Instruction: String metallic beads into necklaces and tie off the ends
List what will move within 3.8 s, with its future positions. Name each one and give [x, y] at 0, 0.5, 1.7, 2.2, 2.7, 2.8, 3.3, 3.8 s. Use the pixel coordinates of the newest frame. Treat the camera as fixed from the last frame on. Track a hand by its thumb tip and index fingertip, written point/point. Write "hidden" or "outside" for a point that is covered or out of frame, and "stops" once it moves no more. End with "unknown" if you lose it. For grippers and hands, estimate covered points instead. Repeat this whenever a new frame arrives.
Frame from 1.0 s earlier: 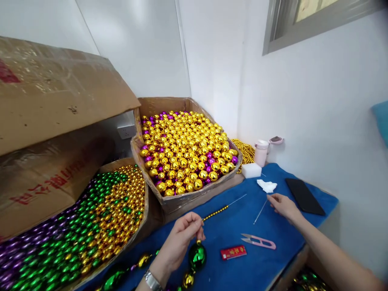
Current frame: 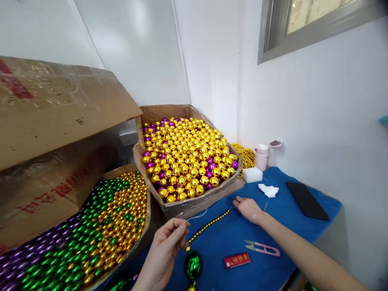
green, purple and gold bead necklace: [193, 264] outside outside outside outside outside outside outside
left hand: [187, 224]/[188, 228] [195, 231]/[193, 240] [180, 233]/[181, 241] [205, 272]/[207, 280] [188, 264]/[188, 279] [183, 265]/[183, 281] [178, 274]/[182, 268] [170, 287]/[182, 278]
right hand: [235, 210]/[235, 205] [203, 238]/[206, 238] [149, 176]/[156, 191] [29, 219]/[33, 239] unknown

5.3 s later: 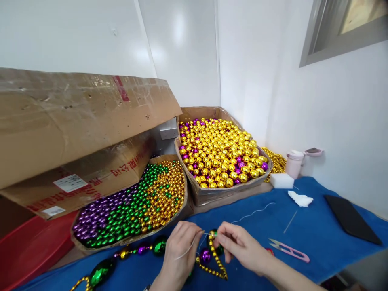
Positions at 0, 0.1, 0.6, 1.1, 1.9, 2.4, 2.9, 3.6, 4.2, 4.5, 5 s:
green, purple and gold bead necklace: [176, 260] [175, 262] [174, 260] [177, 264] [176, 261] [150, 248] [150, 243] [202, 242] [211, 247] [211, 251] [209, 252]
left hand: [202, 236]/[205, 237] [197, 235]/[198, 243] [196, 221]/[200, 232] [202, 231]/[204, 246] [201, 222]/[205, 234] [164, 141]/[168, 151] [100, 113]/[124, 126] [198, 223]/[204, 229] [202, 241]/[213, 247] [208, 215]/[210, 226] [209, 210]/[211, 221]
right hand: [217, 235]/[219, 246] [218, 237]/[219, 248] [224, 232]/[218, 235] [228, 240]/[229, 247] [222, 218]/[226, 227] [181, 148]/[185, 156] [152, 139]/[160, 147] [197, 193]/[202, 203] [209, 196]/[214, 205] [216, 208]/[216, 220] [219, 255]/[220, 270]

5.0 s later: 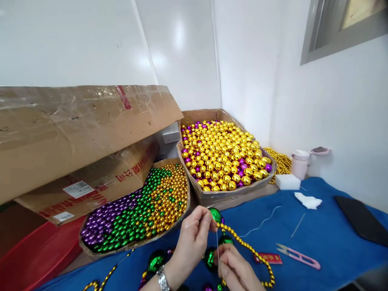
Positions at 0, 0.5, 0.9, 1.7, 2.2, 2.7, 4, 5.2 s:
green, purple and gold bead necklace: [212, 259] [213, 260] [206, 261] [204, 268] [200, 269] [199, 268] [187, 270] outside
left hand: [211, 215]/[214, 227] [205, 221]/[207, 233] [204, 223]/[203, 236] [212, 221]/[211, 236] [208, 221]/[208, 233] [198, 217]/[199, 228] [188, 230]/[190, 238] [164, 260]/[165, 257]
right hand: [223, 262]/[224, 278] [230, 222]/[224, 219] [217, 217]/[212, 214] [219, 229]/[207, 219] [215, 244]/[222, 236] [220, 242]/[220, 249] [208, 265]/[201, 264] [172, 249]/[172, 253]

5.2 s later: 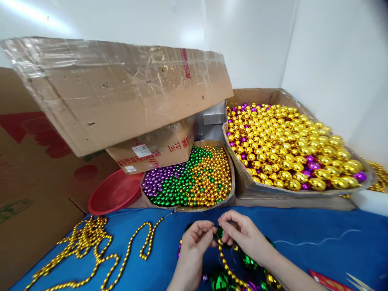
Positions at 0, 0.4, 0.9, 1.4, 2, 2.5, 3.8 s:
green, purple and gold bead necklace: [226, 263] [223, 266] [227, 271] [230, 274] [232, 270] [226, 265] [227, 270]
left hand: [213, 229]/[213, 227] [210, 236]/[208, 239] [209, 238]/[213, 244] [213, 247]/[218, 248] [195, 236]/[199, 243] [200, 233]/[200, 246] [214, 237]/[214, 242]
right hand: [222, 223]/[219, 226] [213, 230]/[213, 237] [219, 234]/[219, 242] [222, 239]/[226, 249] [240, 224]/[240, 234] [242, 223]/[247, 236] [225, 237]/[219, 235]

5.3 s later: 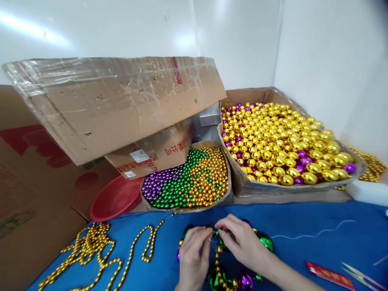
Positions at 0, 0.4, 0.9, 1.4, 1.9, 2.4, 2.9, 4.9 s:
green, purple and gold bead necklace: [223, 263] [224, 265] [229, 263] [227, 264] [225, 259] [226, 259] [231, 252] hidden
pink thread snips: [365, 278] [365, 278] [365, 278] [365, 278] [365, 278] [365, 278] [365, 278] [370, 272]
left hand: [209, 239]/[215, 231] [209, 239]/[214, 232] [215, 238]/[217, 234] [214, 240]/[218, 234] [212, 237]/[212, 241] [218, 240]/[218, 251] [229, 222]/[230, 222] unknown
right hand: [223, 233]/[216, 232] [222, 237]/[220, 243] [220, 222]/[208, 216] [225, 232]/[226, 242] [246, 221]/[245, 226] [236, 222]/[242, 231] [231, 222]/[233, 237] [387, 282]/[362, 267]

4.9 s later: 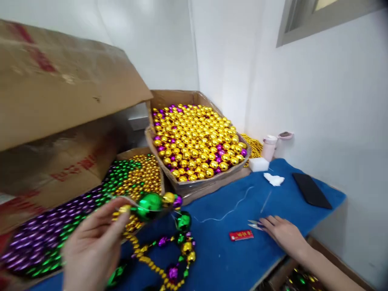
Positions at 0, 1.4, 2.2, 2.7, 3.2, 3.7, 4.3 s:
green, purple and gold bead necklace: hidden [164, 280] [168, 280] [169, 270] [175, 287] [169, 282] [169, 283]
pink thread snips: [259, 226] [189, 234] [198, 218] [238, 216] hidden hidden hidden
red lighter: [241, 235] [241, 235] [241, 235] [237, 235] [216, 223] [204, 213] [194, 233]
right hand: [267, 226]/[258, 223] [185, 244]/[183, 247] [198, 220]/[195, 224] [239, 235]/[234, 229] [214, 236]/[212, 232] [192, 220]/[199, 225] [187, 255]/[196, 230]

